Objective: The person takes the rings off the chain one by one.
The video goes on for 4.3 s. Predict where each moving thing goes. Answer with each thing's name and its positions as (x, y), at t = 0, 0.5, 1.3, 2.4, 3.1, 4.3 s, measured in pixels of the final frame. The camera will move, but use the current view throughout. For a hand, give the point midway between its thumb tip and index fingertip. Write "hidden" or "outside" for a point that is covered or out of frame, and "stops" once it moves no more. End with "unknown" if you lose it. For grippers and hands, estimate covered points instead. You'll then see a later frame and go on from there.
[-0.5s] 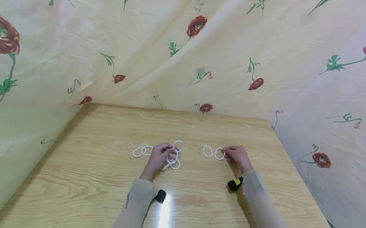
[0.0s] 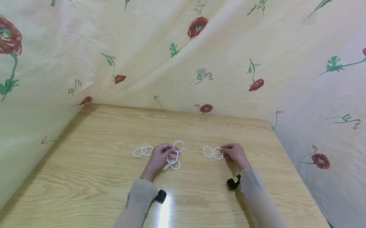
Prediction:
right hand: (226, 150) (227, 149) (206, 144) (190, 143) stops

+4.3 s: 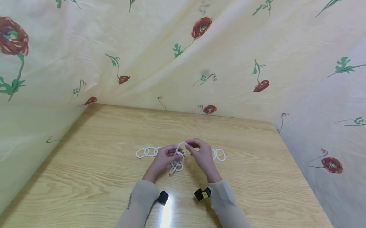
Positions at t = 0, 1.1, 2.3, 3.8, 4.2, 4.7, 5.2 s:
white plastic ring chain: (170, 158) (170, 156) (170, 152) stops
white plastic ring: (182, 149) (182, 147) (192, 139) (191, 139) stops
left hand: (188, 154) (190, 159) (184, 147) (180, 142) stops
right hand: (191, 144) (192, 142) (202, 138) (202, 139) stops

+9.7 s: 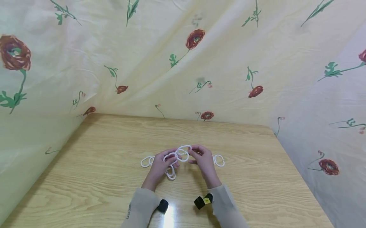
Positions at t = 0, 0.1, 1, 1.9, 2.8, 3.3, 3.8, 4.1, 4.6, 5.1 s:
white plastic ring: (184, 150) (185, 150) (186, 150) (185, 152) (184, 152) (187, 150) (194, 146) (197, 146) (198, 148) (198, 150)
right hand: (194, 150) (195, 150) (196, 148) (195, 149) (194, 149) (198, 148) (206, 145) (208, 145) (209, 147) (209, 149)

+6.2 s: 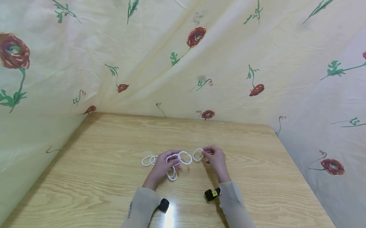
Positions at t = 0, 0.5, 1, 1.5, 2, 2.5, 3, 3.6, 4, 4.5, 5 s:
right hand: (209, 152) (208, 154) (209, 153) (209, 152) (208, 152) (202, 151) (196, 156) (193, 160) (192, 161) (191, 159) (190, 158)

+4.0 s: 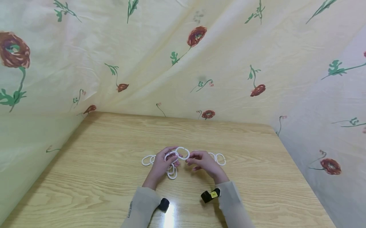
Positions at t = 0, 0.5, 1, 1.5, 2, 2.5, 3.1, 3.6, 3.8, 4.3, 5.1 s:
right hand: (192, 160) (192, 159) (190, 158) (191, 156) (192, 155) (193, 154) (194, 153) (194, 152) (194, 152) (195, 151) (199, 150)

